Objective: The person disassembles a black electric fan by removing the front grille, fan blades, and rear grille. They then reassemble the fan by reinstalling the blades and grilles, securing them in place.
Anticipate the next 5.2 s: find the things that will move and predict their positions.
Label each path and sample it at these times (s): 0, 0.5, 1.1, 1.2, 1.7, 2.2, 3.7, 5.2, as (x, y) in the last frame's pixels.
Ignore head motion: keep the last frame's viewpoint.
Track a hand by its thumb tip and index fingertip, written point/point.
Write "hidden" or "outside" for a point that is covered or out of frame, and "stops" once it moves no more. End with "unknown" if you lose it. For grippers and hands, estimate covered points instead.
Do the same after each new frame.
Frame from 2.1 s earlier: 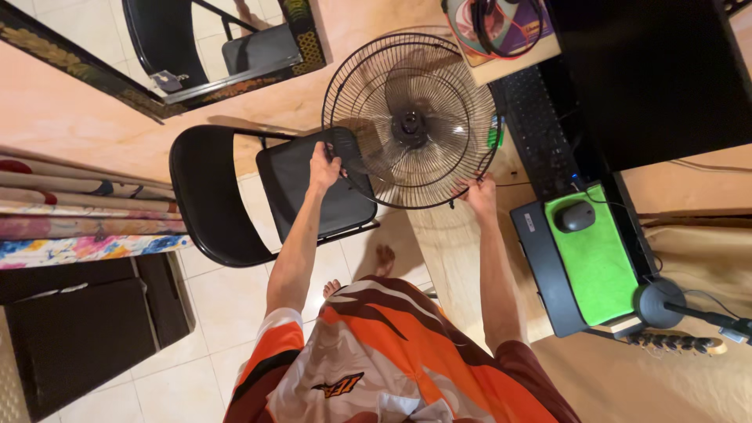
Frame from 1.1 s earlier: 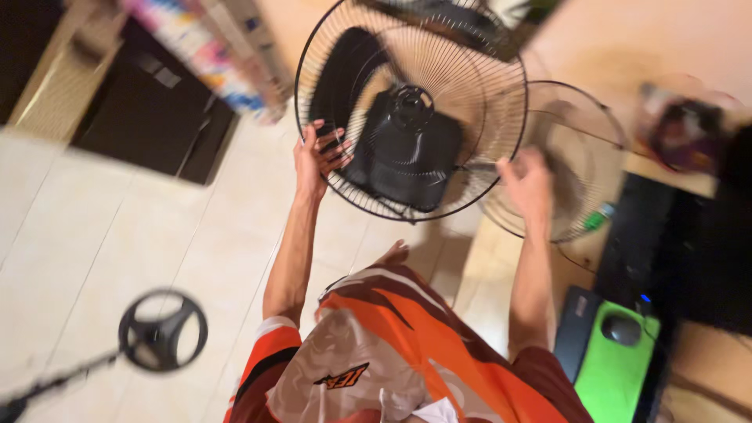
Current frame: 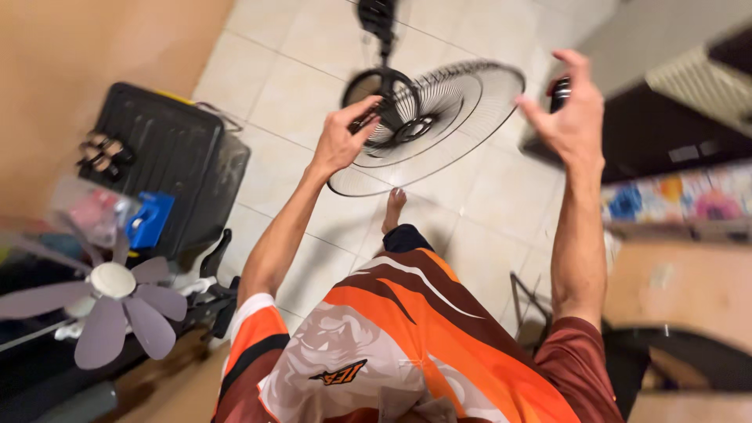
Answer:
black wire rear fan grille: (421, 127) (319, 61) (319, 45) (319, 43) (322, 35) (322, 35) (322, 25) (327, 25)
left hand: (374, 123)/(376, 100) (280, 36)/(288, 21) (316, 72)/(319, 72) (321, 69)/(322, 71) (331, 46)/(338, 46) (334, 43)/(335, 46) (324, 25)/(329, 26) (325, 46)/(326, 40)
right hand: (522, 104)/(559, 64) (384, 47)/(375, 40) (378, 44)/(370, 34) (375, 45)/(367, 31) (373, 43)/(366, 26) (374, 36)/(367, 20) (377, 28)/(372, 15) (381, 13)/(375, 5)

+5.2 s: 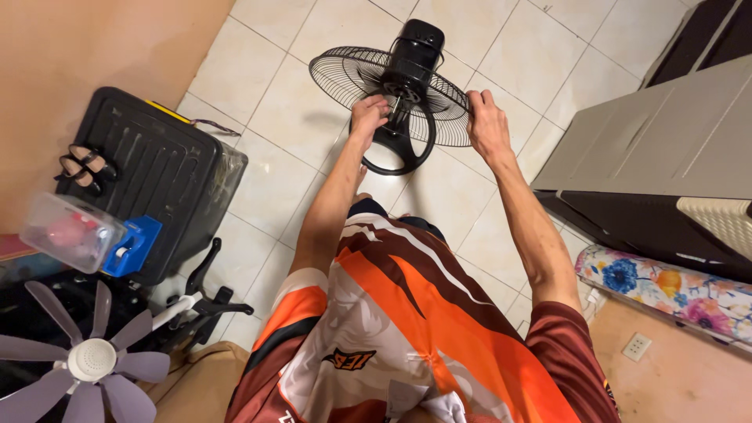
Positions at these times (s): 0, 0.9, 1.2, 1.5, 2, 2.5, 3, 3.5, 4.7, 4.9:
black grille locking nut: hidden hidden hidden hidden (485, 128) (411, 163) (387, 138) (393, 126) (388, 110) (384, 108)
left hand: (383, 108)/(383, 95) (407, 107)/(407, 85) (412, 106)/(411, 87) (408, 94)/(407, 87) (401, 87)/(405, 88) (400, 86)/(403, 86) (405, 91)/(408, 89) (405, 97)/(408, 90) (401, 87)/(401, 88) (398, 88)/(392, 91)
right hand: (472, 110)/(467, 99) (472, 108)/(469, 97) (468, 108)/(467, 95) (458, 113)/(473, 103) (480, 119)/(482, 113) (401, 160)/(410, 149) (391, 133)/(390, 125) (393, 108)/(389, 102) (395, 88)/(409, 102) (400, 93)/(400, 102)

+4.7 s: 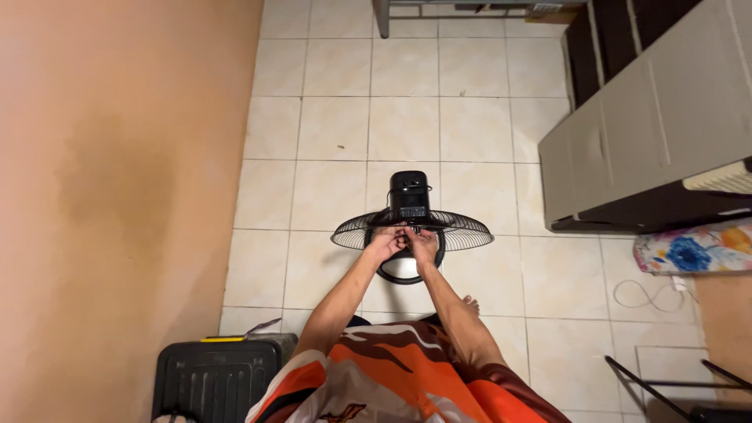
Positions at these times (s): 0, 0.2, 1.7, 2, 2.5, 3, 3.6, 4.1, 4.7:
left hand: (410, 218)/(410, 219) (408, 220)/(404, 224) (406, 221)/(409, 222) (410, 221)/(410, 235) (409, 220)/(410, 225) stops
right hand: (406, 221)/(419, 224) (411, 223)/(412, 227) (414, 222)/(405, 225) (423, 223)/(394, 226) (415, 225)/(406, 230) (420, 227)/(410, 240) stops

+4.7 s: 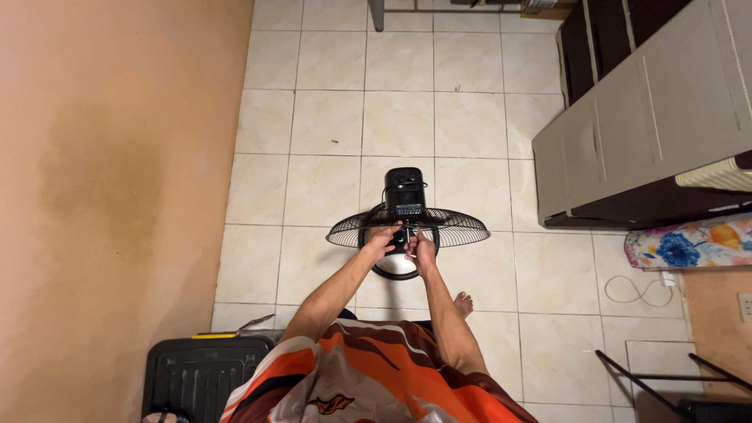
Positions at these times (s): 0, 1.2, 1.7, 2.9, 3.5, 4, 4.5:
left hand: (403, 221)/(405, 218) (404, 221)/(401, 219) (407, 221)/(404, 221) (375, 228)/(394, 209) stops
right hand: (419, 222)/(407, 236) (404, 221)/(415, 223) (415, 234)/(411, 228) (423, 217)/(390, 221) (391, 225)/(402, 234) (391, 227)/(394, 232) (396, 225)/(389, 230)

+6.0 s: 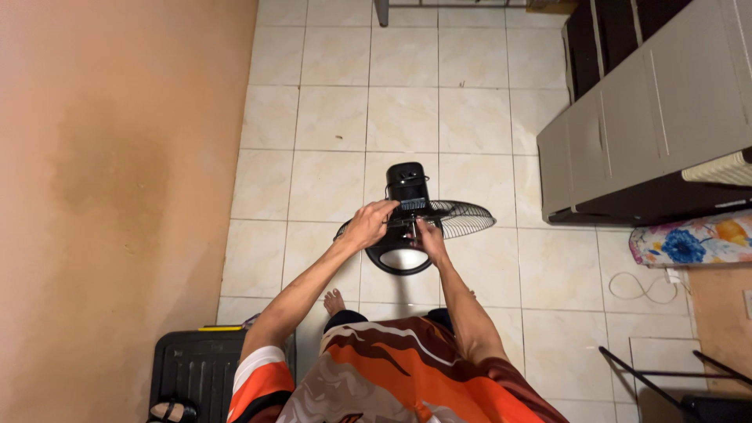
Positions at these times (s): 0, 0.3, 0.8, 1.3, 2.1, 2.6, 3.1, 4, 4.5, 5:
black wire rear fan grille: (415, 220) (416, 223) (415, 222) (429, 213) stops
left hand: (381, 220)/(396, 202) (382, 221)/(396, 204) (382, 220)/(396, 204) (403, 241)/(412, 199) outside outside outside outside outside outside
right hand: (418, 216)/(410, 222) (414, 219)/(410, 226) (422, 214)/(412, 229) (429, 231)/(418, 232) outside outside outside outside outside outside

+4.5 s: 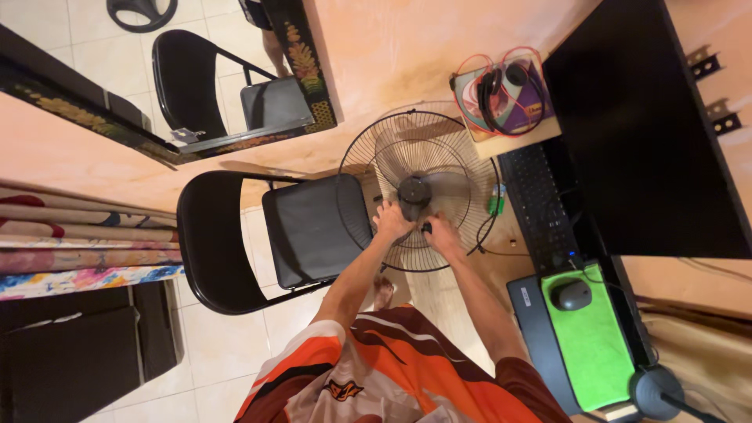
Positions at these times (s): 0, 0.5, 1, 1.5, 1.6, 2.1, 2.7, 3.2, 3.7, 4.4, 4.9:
translucent three-blade fan propeller: (414, 193) (419, 195) (412, 173) (271, 145) (219, 161) outside outside outside outside outside outside
small black blade cap: (427, 227) (437, 228) (443, 232) (359, 195) (311, 199) (97, 351) outside outside outside outside hidden
left hand: (417, 225)/(394, 204) (413, 230)/(397, 206) (391, 228)/(380, 189) (215, 255)/(178, 199) (163, 284)/(96, 241) outside outside outside outside outside outside
right hand: (423, 233)/(424, 222) (432, 235)/(436, 218) (435, 235)/(438, 221) (355, 175)/(352, 184) (303, 184)/(300, 193) (61, 354)/(71, 359) outside outside outside outside outside

